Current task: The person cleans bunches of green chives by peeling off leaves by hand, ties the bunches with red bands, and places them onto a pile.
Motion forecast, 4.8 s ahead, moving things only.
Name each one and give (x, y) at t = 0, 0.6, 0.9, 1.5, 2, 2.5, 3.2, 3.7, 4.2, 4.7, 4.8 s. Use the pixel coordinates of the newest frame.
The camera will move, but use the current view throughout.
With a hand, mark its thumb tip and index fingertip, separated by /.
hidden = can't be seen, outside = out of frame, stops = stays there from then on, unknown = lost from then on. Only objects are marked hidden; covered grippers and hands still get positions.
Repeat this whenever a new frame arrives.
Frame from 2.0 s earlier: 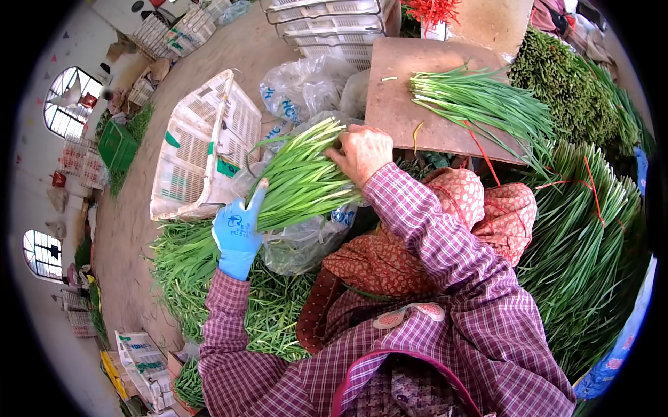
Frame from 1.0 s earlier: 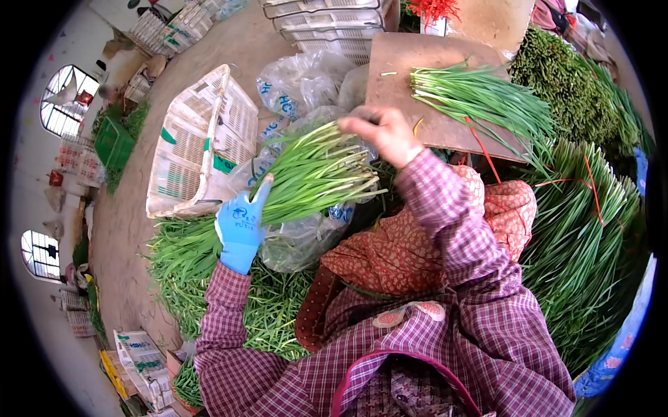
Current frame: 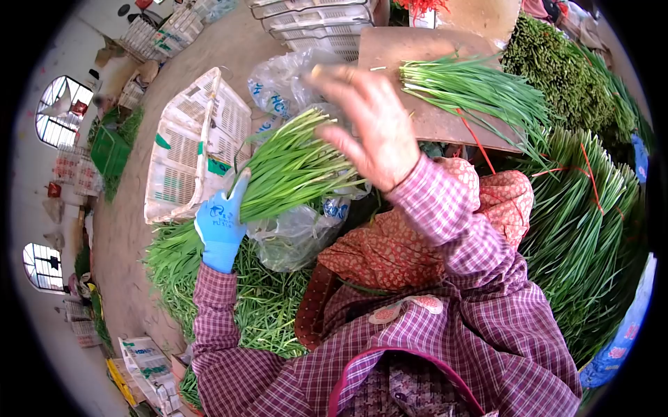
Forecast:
bunch of green chives: (277, 177) (267, 180) (222, 170) (254, 174) (265, 177) (274, 185) (280, 183) (261, 184) (327, 158) (371, 187) (372, 186)
left hand: (237, 214)/(247, 171) (220, 212)/(235, 164) (231, 212)/(218, 183) (267, 230)/(265, 201) (277, 230)/(274, 202) (290, 230)/(282, 203) (292, 234)/(285, 203) (260, 235)/(272, 229) (340, 214)/(360, 209) (376, 273)/(373, 221) (325, 276)/(328, 224)
right hand: (318, 132)/(313, 85) (356, 173)/(360, 154) (358, 155)/(359, 135) (305, 119)/(322, 103) (333, 107)/(336, 93) (297, 152)/(290, 142) (296, 139)/(293, 128) (369, 121)/(382, 105) (367, 76)/(331, 89) (401, 128)/(348, 135) (401, 127)/(351, 134)

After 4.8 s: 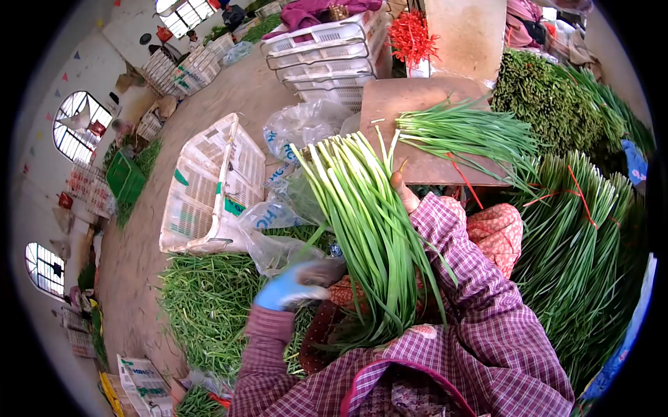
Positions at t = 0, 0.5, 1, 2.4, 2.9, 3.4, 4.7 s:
bunch of green chives: (371, 224) (339, 236) (344, 234) (203, 226) (306, 228) (323, 248) (225, 173)
left hand: (330, 299)/(333, 258) (270, 213)/(287, 183) (301, 192)/(313, 179) (183, 173)/(178, 158) (264, 179)/(267, 154) (292, 204)/(297, 178) (224, 119)/(210, 109)
right hand: (394, 173)/(354, 181) (333, 201)/(312, 199) (308, 187)/(318, 153) (306, 108)/(318, 81) (258, 160)/(278, 124) (257, 198)/(245, 154) (373, 202)/(371, 172)

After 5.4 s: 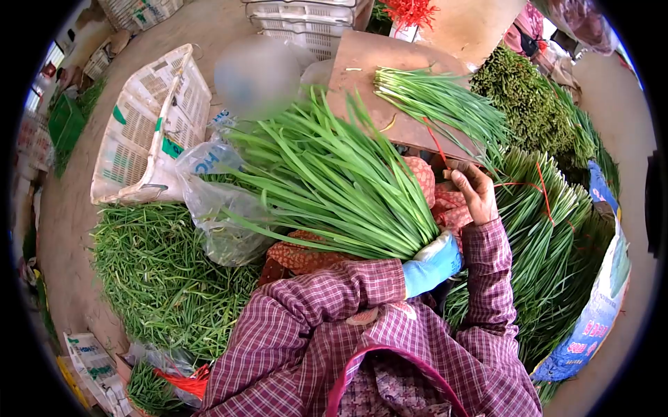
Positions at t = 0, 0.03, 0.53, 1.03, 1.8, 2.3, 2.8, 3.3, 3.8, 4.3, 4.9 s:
bunch of green chives: (344, 188) (345, 187) (331, 178) (328, 178) (351, 189) (342, 172) (346, 180) (349, 186) (334, 184) (356, 186) outside
left hand: (445, 257)/(442, 250) (443, 257)/(441, 249) (438, 270)/(447, 259) (450, 263)/(457, 253) (441, 247)/(448, 243) (432, 286)/(431, 283) (439, 278)/(439, 275) (444, 275)/(445, 270) (440, 276)/(442, 270) (459, 254)/(460, 242) unknown
right hand: (454, 173)/(447, 162) (453, 174)/(447, 163) (371, 190)/(364, 182) (375, 190)/(374, 182) (431, 114)/(437, 114) (347, 235)/(347, 218) (382, 250)/(384, 243) (444, 222)/(429, 222) (388, 220)/(391, 212) (476, 190)/(462, 186) (410, 101)/(481, 6)

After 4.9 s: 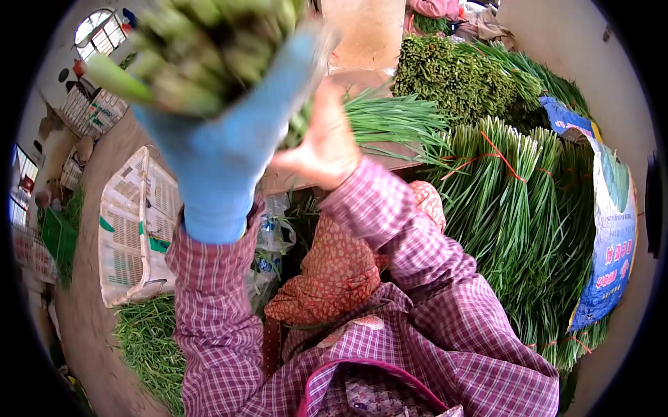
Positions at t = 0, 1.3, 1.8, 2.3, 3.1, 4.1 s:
bunch of green chives: (224, 63) (346, 118) (344, 128) (316, 128) stops
clear plastic bag of chives: (269, 245) (269, 245) (269, 245) (216, 241) (205, 238) (168, 185)
left hand: (283, 49)/outside (341, 149)/(333, 105) (346, 151)/(330, 110) (223, 243)/(228, 247) (217, 240)/(227, 243) (242, 199)/(225, 192)
right hand: (250, 184)/(285, 54) (353, 145)/(343, 101) (354, 145)/(352, 110) (265, 225)/(261, 212) (233, 249)/(248, 250) (178, 125)/(177, 129)

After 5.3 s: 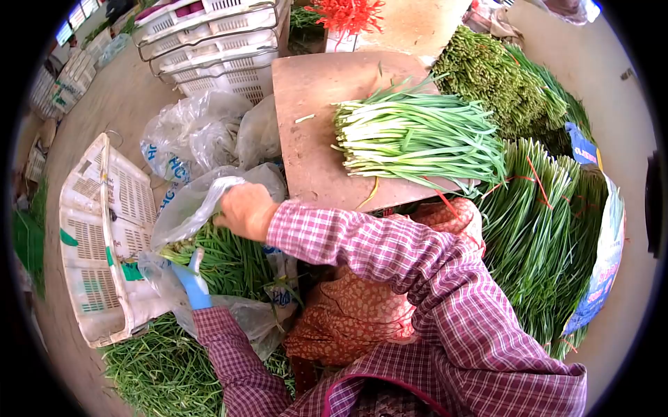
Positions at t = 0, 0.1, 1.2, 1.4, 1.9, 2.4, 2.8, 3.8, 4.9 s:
bunch of green chives: hidden hidden (240, 250) (244, 246) (251, 247) (251, 273) (350, 237) (322, 374) (269, 334)
clear plastic bag of chives: (219, 250) (219, 251) (240, 256) stops
left hand: (199, 250)/(170, 241) (198, 252)/(168, 245) (220, 225)/(220, 211) (231, 225)/(232, 216) (241, 215)/(247, 211) (236, 236)/(226, 218) (206, 262)/(209, 250) (353, 411)/(350, 378) (304, 389)/(306, 351)
right hand: (216, 222)/(231, 208) (219, 233)/(228, 217) (228, 242)/(232, 225) (231, 238)/(239, 217) (237, 240)/(242, 232) (236, 269)/(242, 257) (341, 193)/(337, 176) (407, 296)/(296, 297) (325, 318)/(285, 258)

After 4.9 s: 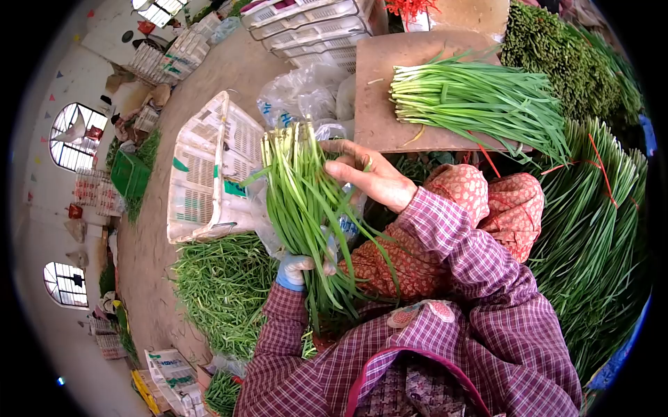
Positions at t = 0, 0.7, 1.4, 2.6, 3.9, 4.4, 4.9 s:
bunch of green chives: (303, 208) (304, 210) (297, 212) (271, 230) (286, 227) stops
left hand: (307, 264)/(327, 240) (307, 260)/(326, 241) (285, 262)/(305, 242) (277, 273)/(292, 242) (296, 273)/(306, 238) (292, 278)/(306, 252) (291, 282)/(309, 255)
right hand: (324, 175)/(325, 151) (328, 174)/(322, 167) (340, 176)/(346, 164) (378, 145)/(374, 142) (293, 199)/(303, 178) (328, 145)/(332, 138) (312, 197)/(313, 185)

